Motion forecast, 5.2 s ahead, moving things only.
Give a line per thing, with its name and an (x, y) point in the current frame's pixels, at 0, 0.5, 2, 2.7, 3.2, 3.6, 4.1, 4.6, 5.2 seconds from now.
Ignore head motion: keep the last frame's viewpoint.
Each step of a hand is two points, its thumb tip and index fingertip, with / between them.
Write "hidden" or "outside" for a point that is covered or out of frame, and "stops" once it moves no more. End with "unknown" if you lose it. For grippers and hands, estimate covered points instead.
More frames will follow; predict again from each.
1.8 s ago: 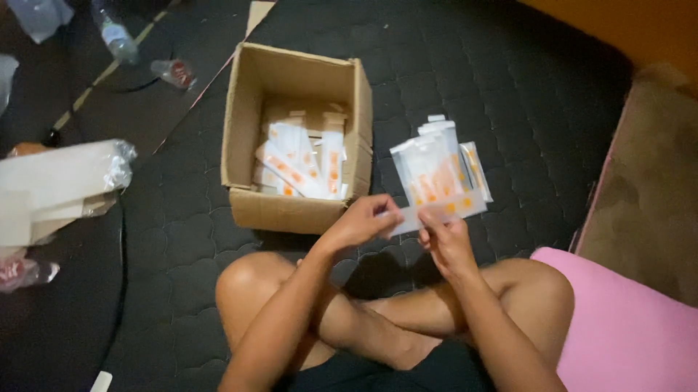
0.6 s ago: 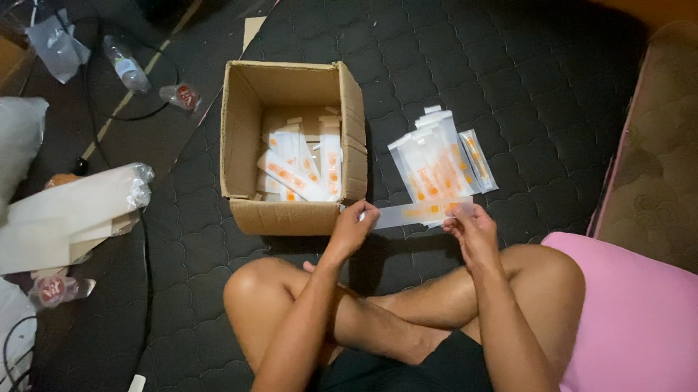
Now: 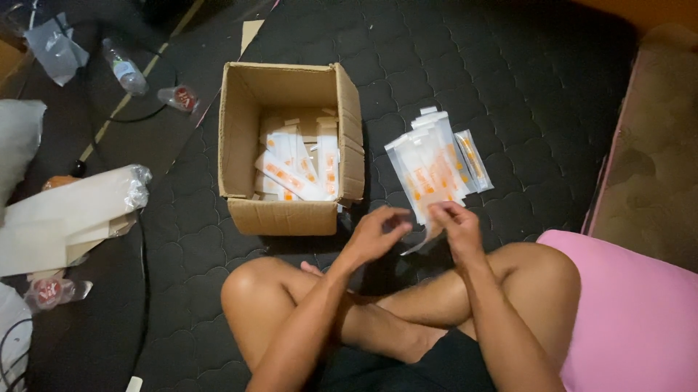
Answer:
translucent plastic sleeve with orange print: (432, 231) (403, 235) (420, 215) (432, 215) (429, 216) (426, 212) (430, 212) (441, 223) (407, 223)
left hand: (409, 228)/(408, 217) (391, 185)/(390, 188) (376, 205)/(376, 202) (377, 216)/(378, 215) (374, 215)/(374, 215) (370, 214)/(370, 214) (373, 214)/(373, 214) (400, 232)/(407, 219) (400, 204)/(399, 206)
right hand: (432, 206)/(432, 207) (401, 245)/(393, 247) (462, 226)/(467, 228) (403, 215)/(405, 217) (471, 213)/(474, 210) (464, 212)/(467, 209) (469, 210)/(472, 209) (455, 200)/(457, 198) (406, 219)/(408, 215)

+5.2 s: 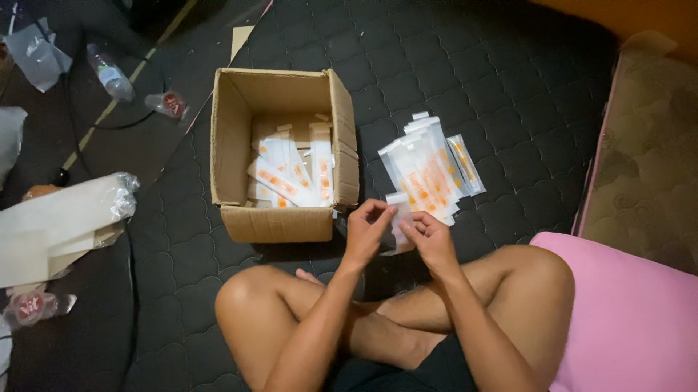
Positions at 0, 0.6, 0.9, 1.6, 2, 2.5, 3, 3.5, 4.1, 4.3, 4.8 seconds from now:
translucent plastic sleeve with orange print: (402, 226) (398, 229) (395, 228) (401, 236) (411, 224) (398, 238) (396, 241) (395, 239) (431, 231) (417, 226) (416, 213)
left hand: (395, 208)/(394, 209) (381, 183)/(382, 188) (379, 183)/(379, 187) (386, 197)/(385, 200) (394, 198)/(398, 195) (388, 192)/(386, 195) (383, 191)/(385, 195) (381, 192)/(383, 195) (391, 226)/(388, 226) (382, 225)/(380, 228) (365, 220)/(364, 225)
right hand: (401, 223)/(402, 219) (413, 271)/(409, 267) (410, 271)/(407, 266) (414, 278)/(409, 276) (435, 201)/(407, 207) (410, 237)/(397, 239) (417, 282)/(402, 289) (415, 283)/(406, 286) (406, 228)/(409, 228) (389, 222)/(393, 226) (441, 208)/(444, 208)

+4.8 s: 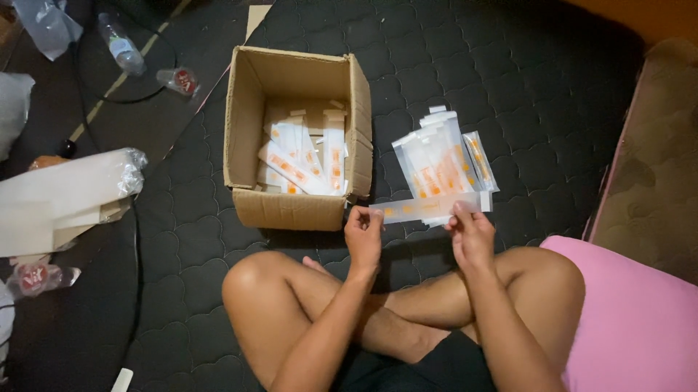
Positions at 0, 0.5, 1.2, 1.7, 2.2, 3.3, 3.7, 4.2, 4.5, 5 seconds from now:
translucent plastic sleeve with orange print: (430, 208) (426, 210) (434, 233) (412, 228) (412, 235) (414, 219) (431, 214) (425, 207) (415, 205) (411, 205)
left hand: (378, 212)/(377, 217) (376, 212)/(376, 216) (408, 255)/(411, 250) (407, 208)/(405, 212) (400, 188)/(398, 192) (384, 181)/(387, 184) (391, 210)/(389, 209) (382, 214)/(379, 218) (371, 211)/(368, 213) (366, 212)/(365, 214)
right hand: (456, 205)/(458, 205) (464, 208)/(466, 211) (457, 200)/(462, 200) (415, 226)/(420, 217) (419, 270)/(418, 260) (445, 257)/(443, 256) (439, 215)/(435, 217) (433, 206)/(435, 208) (469, 203)/(470, 206) (459, 204)/(464, 198)

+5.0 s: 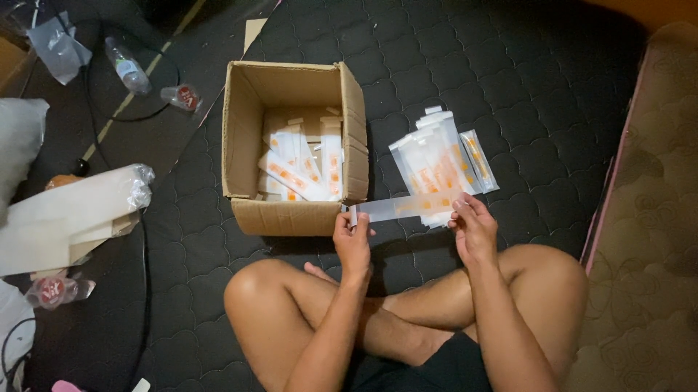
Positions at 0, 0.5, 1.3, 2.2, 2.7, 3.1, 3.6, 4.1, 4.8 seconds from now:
translucent plastic sleeve with orange print: (408, 207) (408, 207) (417, 227) (409, 220) (429, 242) (443, 223) (423, 227) (410, 228) (406, 235)
left hand: (363, 215)/(362, 217) (365, 217)/(363, 218) (410, 198)/(410, 202) (392, 167)/(393, 173) (410, 208)/(407, 216) (408, 211)/(421, 201) (411, 200)/(416, 205) (400, 185)/(399, 187) (395, 193)/(393, 197)
right hand: (457, 203)/(462, 197) (457, 202)/(460, 198) (420, 211)/(425, 200) (420, 260)/(417, 252) (441, 268)/(441, 271) (501, 212)/(447, 207) (434, 213)/(417, 205) (432, 247)/(417, 242) (420, 290)/(419, 279)

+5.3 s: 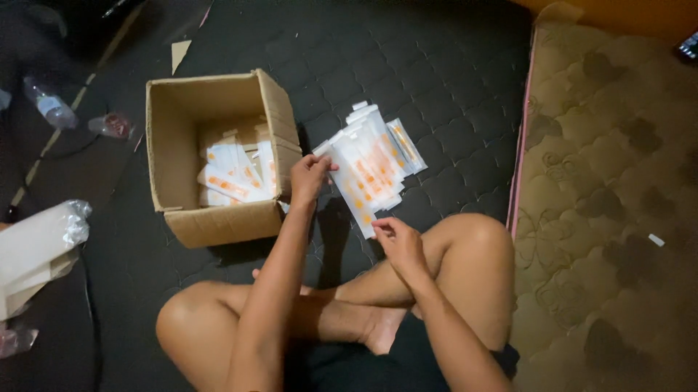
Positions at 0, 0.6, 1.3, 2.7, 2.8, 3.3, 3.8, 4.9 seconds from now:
translucent plastic sleeve with orange print: (348, 191) (347, 180) (348, 171) stops
translucent plastic sleeve with orange print: (233, 186) (233, 186) (239, 183) (329, 197) (337, 202) (332, 212) (339, 218) (344, 203)
left hand: (329, 158)/(328, 161) (338, 157)/(319, 151) (190, 148)/(198, 147) (304, 198)/(304, 204) (312, 210)/(313, 211) (295, 228)/(294, 230) (293, 230)/(293, 231) (292, 200)/(297, 204)
right hand: (376, 231)/(373, 225) (365, 216)/(373, 205) (258, 170)/(250, 164) (307, 199)/(306, 205) (318, 205)/(317, 209) (376, 197)/(379, 199) (383, 206)/(383, 205) (380, 181)/(379, 178)

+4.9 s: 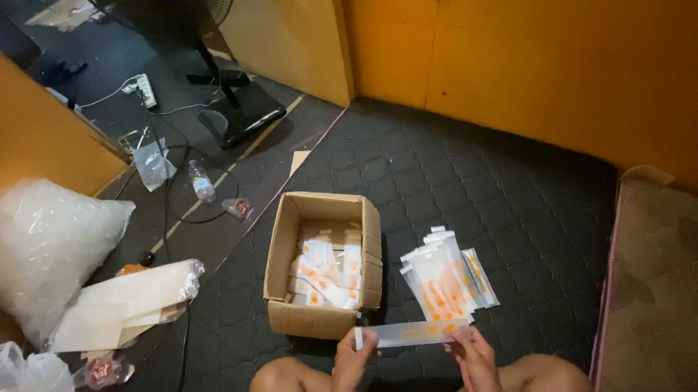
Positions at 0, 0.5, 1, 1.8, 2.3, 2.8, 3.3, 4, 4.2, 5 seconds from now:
translucent plastic sleeve with orange print: (413, 333) (422, 341) (417, 352) (418, 348) (422, 345) (433, 335) (422, 332) (413, 322) (412, 321) (427, 338)
left hand: (374, 334)/(377, 337) (403, 328)/(408, 325) (407, 325)/(408, 327) (400, 295)/(403, 297) (408, 293)/(410, 296) (384, 325)/(382, 322) (378, 341)/(376, 340) (363, 335)/(362, 334) (362, 332)/(361, 332) (411, 390)/(421, 385)
right hand: (455, 329)/(453, 322) (421, 329)/(420, 317) (415, 338)/(419, 315) (429, 388)/(425, 383) (435, 390)/outside (485, 344)/(481, 342) (411, 342)/(414, 342) (448, 320)/(450, 321) (447, 319)/(449, 320) (429, 310)/(432, 308)

